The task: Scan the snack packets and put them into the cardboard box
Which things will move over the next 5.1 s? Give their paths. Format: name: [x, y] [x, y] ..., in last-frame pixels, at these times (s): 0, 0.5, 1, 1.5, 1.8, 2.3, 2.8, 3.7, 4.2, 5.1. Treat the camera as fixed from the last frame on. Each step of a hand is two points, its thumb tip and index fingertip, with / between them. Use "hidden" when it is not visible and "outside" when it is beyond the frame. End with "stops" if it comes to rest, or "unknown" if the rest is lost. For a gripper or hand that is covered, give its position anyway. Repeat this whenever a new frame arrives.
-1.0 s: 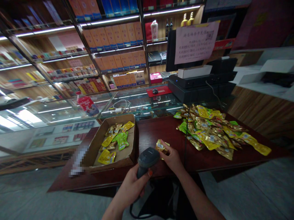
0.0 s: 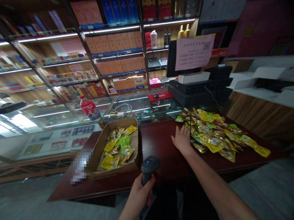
handheld barcode scanner: [149, 167] [152, 167] [153, 166] [152, 166] [152, 164] [153, 162] [154, 161] [154, 161] [155, 160] [152, 162]
green snack packet: [185, 133] [184, 135] [168, 144] [167, 146] [171, 146] [166, 149] [165, 152] [165, 153] [165, 153] [167, 144]
left hand: [156, 176]/[153, 181] [159, 176]/[156, 180] [160, 177]/[156, 180] [159, 176]/[156, 180] [160, 173]/[156, 178] [161, 172]/[157, 175] [162, 171]/[157, 175] [162, 170]/[158, 173] [163, 169]/[159, 174] [159, 169]/[157, 169]
right hand: [173, 136]/[178, 127] [167, 148]/[168, 139] [166, 150]/[166, 141] [166, 148]/[169, 137] [171, 147]/[173, 134] [168, 149]/[167, 139] [166, 151]/[163, 142] [166, 153]/[164, 142] [166, 153]/[165, 140] [169, 142]/[170, 135]

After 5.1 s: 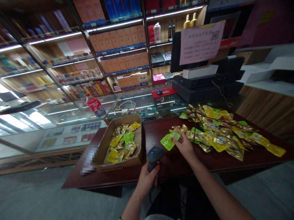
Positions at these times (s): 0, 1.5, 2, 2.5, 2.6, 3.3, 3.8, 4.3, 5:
green snack packet: [170, 140] [125, 154] stops
gold snack packet: [176, 130] [176, 130] [177, 131] [169, 134] [169, 134] [169, 139] [168, 138] [168, 138] [158, 132]
gold snack packet: [183, 130] [183, 130] [182, 130] [175, 138] [174, 138] [171, 131] stops
right hand: [171, 138]/[173, 131] [276, 140]/[279, 142] [184, 135]/[183, 128] [174, 139]/[178, 129] [173, 140]/[176, 129] [172, 142]/[169, 133] [174, 143]/[167, 134] [174, 143]/[167, 134] [159, 135]/[163, 122]

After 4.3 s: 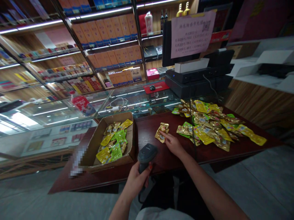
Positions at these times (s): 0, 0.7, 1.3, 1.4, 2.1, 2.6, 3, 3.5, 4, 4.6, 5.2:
handheld barcode scanner: [147, 155] [144, 150] [144, 151] [144, 151] [145, 151] [147, 152] [149, 152] [147, 149] stops
gold snack packet: [160, 135] [151, 129] [119, 151] stops
gold snack packet: [164, 128] [164, 128] [164, 128] [162, 130] [162, 132] [160, 130] [161, 132] [160, 133] [160, 133] [159, 132] [144, 128]
left hand: [152, 165]/[150, 166] [150, 157]/[148, 159] [149, 158]/[148, 160] [149, 158]/[148, 159] [151, 158]/[149, 159] [154, 160]/[151, 161] [156, 161]/[153, 162] [154, 158]/[151, 160] [153, 158]/[150, 160] [153, 159]/[150, 161] [153, 156]/[151, 157]
right hand: [166, 140]/[159, 132] [150, 133]/[155, 119] [166, 132]/[170, 125] [164, 134]/[167, 127] [165, 136]/[161, 130] [164, 135]/[162, 128] [163, 136]/[159, 132] [161, 139]/[159, 131] [161, 139]/[158, 131] [161, 139]/[158, 132] [145, 134]/[141, 128]

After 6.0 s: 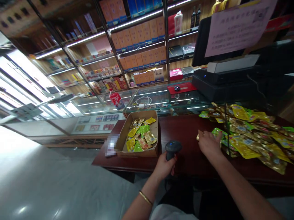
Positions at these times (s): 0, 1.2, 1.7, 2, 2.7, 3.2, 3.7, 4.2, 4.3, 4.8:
gold snack packet: [200, 136] [187, 138] [188, 137] [188, 136] [188, 136] [161, 126] [151, 137] stops
green snack packet: [218, 134] [218, 134] [218, 134] [218, 134] [218, 134] [218, 134] [221, 132] [192, 135] [192, 137] [195, 137]
right hand: [203, 138]/[200, 132] [187, 139]/[187, 132] [188, 137]/[186, 135] [190, 138]/[186, 134] [189, 138]/[187, 134] [164, 130]/[163, 118] [199, 136]/[205, 129] [192, 136]/[193, 129] [192, 137]/[193, 129] [194, 137]/[195, 129]

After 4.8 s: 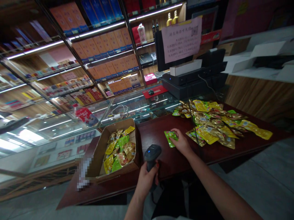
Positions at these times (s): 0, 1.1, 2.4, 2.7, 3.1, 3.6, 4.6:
green snack packet: [171, 138] [168, 140] [168, 139] [169, 138] [134, 144] [127, 149] [127, 149]
green snack packet: [176, 113] [176, 113] [176, 113] [176, 113] [176, 113] [176, 113] [169, 137]
right hand: [171, 138]/[171, 130] [170, 137]/[171, 127] [170, 138]/[168, 132] [170, 135]/[170, 129] [138, 132]/[137, 127] [175, 122]/[175, 116] [171, 140]/[173, 131]

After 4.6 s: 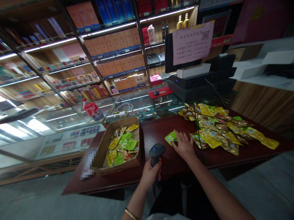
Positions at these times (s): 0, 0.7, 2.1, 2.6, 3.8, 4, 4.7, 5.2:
green snack packet: [172, 137] [173, 139] [173, 139] [174, 140] [157, 134] [137, 130] [129, 148] [129, 148]
green and gold snack packet: [200, 140] [200, 140] [200, 140] [200, 140] [200, 140] [200, 140] [198, 138] [178, 136]
right hand: [173, 141]/[175, 132] [175, 143]/[172, 141] [175, 145]/[173, 141] [175, 145]/[174, 142] [157, 137]/[157, 129] [137, 134]/[138, 123] [177, 143]/[180, 135] [176, 139]/[174, 134]

